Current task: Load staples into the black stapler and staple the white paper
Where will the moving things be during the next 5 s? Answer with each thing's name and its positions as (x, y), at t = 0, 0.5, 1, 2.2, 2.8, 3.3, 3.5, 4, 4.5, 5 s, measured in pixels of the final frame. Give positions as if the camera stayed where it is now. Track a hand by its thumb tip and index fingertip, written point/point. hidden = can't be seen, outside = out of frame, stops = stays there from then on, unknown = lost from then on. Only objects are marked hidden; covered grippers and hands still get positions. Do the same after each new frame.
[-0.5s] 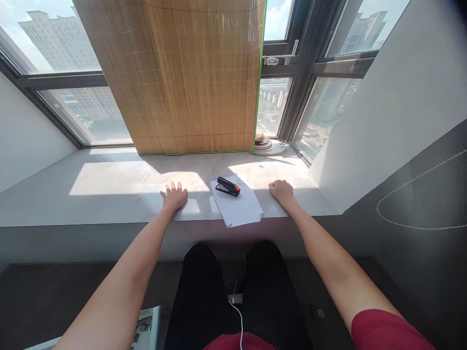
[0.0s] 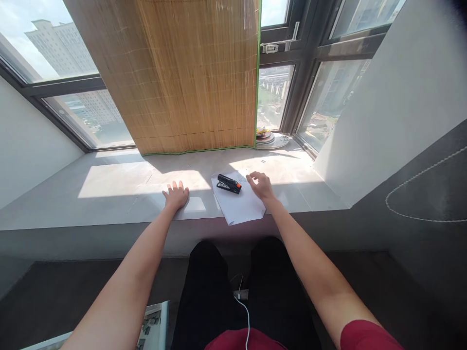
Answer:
black stapler: (229, 184) (259, 176) (267, 177) (261, 180) (196, 186) (195, 186) (195, 186) (195, 184) (227, 179) (233, 185)
white paper: (238, 198) (267, 194) (275, 191) (270, 194) (203, 200) (204, 199) (204, 199) (204, 199) (234, 195) (237, 195)
left hand: (186, 187)/(180, 182) (186, 187)/(180, 181) (186, 187)/(180, 182) (185, 188)/(180, 183) (174, 184)/(175, 179) stops
right hand: (247, 177)/(248, 178) (260, 180)/(259, 174) (303, 179)/(303, 182) (256, 168)/(253, 163) (200, 175)/(197, 168) unknown

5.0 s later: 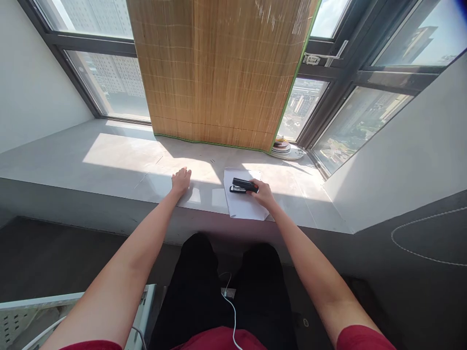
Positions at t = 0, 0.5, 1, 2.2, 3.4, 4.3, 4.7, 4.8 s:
black stapler: (244, 186) (246, 187) (246, 187) (234, 183) (248, 189) stops
small strip of staples: hidden hidden hidden (205, 184) hidden (274, 167) stops
left hand: (189, 171)/(189, 168) (199, 171)/(204, 170) (211, 170)/(220, 170) (200, 175)/(210, 167) (201, 173)/(207, 169) (207, 173)/(208, 172) (214, 169)/(215, 166) (215, 166)/(217, 162)
right hand: (248, 192)/(246, 184) (262, 183)/(256, 189) (261, 182)/(257, 185) (238, 186)/(235, 182) (235, 171)/(233, 172) (275, 175)/(272, 175) (270, 185)/(269, 184) (270, 184)/(270, 183)

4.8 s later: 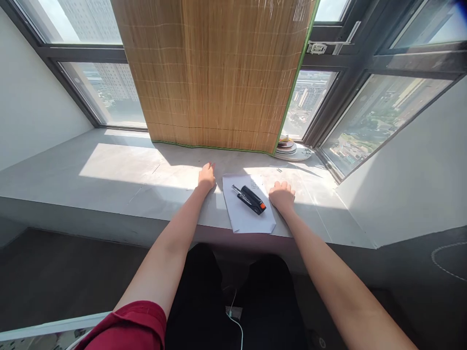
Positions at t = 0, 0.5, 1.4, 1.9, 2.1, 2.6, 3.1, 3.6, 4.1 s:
black stapler: (251, 199) (251, 199) (249, 201) (252, 199) (253, 199) (256, 198) (248, 208) (271, 189) (281, 186)
small strip of staples: (214, 172) (215, 176) (231, 193) (237, 195) (237, 196) (238, 193) hidden hidden hidden
left hand: (215, 172)/(217, 168) (213, 179)/(216, 181) (232, 190)/(234, 191) (236, 194)/(237, 196) (237, 194)/(237, 197) (234, 193)/(239, 192) (240, 210)/(237, 197) (239, 201)/(234, 194) (247, 176)/(247, 175)
right hand: (276, 189)/(275, 188) (276, 189)/(275, 189) (249, 203)/(248, 196) (252, 203)/(250, 194) (253, 203)/(250, 195) (256, 200)/(254, 192) (247, 210)/(243, 204) (272, 192)/(271, 185) (284, 187)/(280, 180)

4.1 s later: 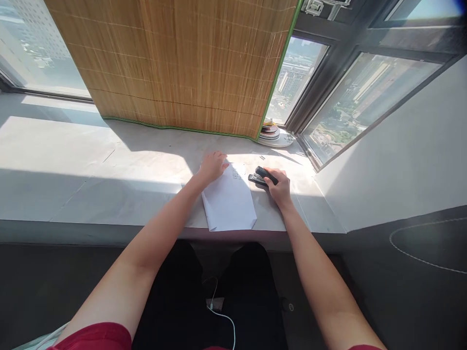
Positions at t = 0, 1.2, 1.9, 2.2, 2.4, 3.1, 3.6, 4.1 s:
left hand: (227, 167)/(227, 165) (242, 188)/(251, 188) (241, 190)/(253, 192) (241, 190)/(252, 191) (240, 190)/(252, 191) (240, 190)/(251, 191) (243, 187)/(251, 182) (167, 174)/(164, 171)
right hand: (267, 178)/(262, 171) (265, 179)/(259, 171) (262, 178)/(256, 173) (261, 179)/(255, 174) (261, 180)/(254, 175) (268, 178)/(259, 173) (272, 178)/(269, 165) (270, 177)/(273, 169)

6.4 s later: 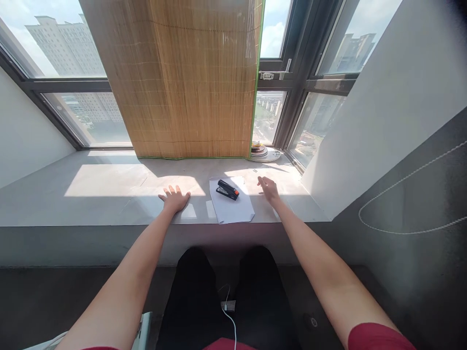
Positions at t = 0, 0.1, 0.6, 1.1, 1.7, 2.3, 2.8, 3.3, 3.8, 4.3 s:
black stapler: (228, 190) (227, 189) (260, 187) (262, 187) (262, 187) (250, 188) (200, 191) (193, 189) stops
white paper: (231, 200) (231, 200) (262, 198) (265, 199) (265, 199) (251, 200) (200, 204) (196, 201) stops
right hand: (255, 180)/(256, 186) (234, 188)/(237, 184) (261, 194)/(262, 191) (290, 189)/(292, 196) (279, 182)/(280, 186) (243, 177)/(242, 174) (200, 178)/(200, 174) (213, 169)/(215, 175) (264, 193)/(264, 199) (263, 193)/(263, 198)

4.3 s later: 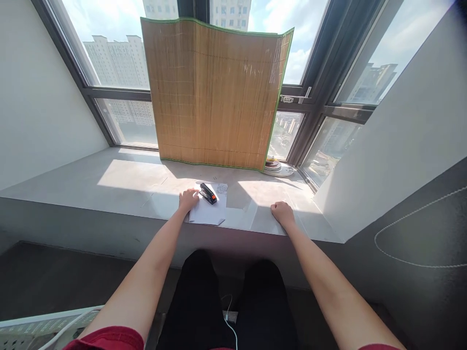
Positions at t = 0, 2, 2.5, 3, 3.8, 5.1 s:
left hand: (196, 196)/(199, 192) (189, 185)/(182, 195) (185, 186)/(177, 196) (189, 187)/(180, 195) (190, 188)/(181, 195) (199, 192)/(189, 198)

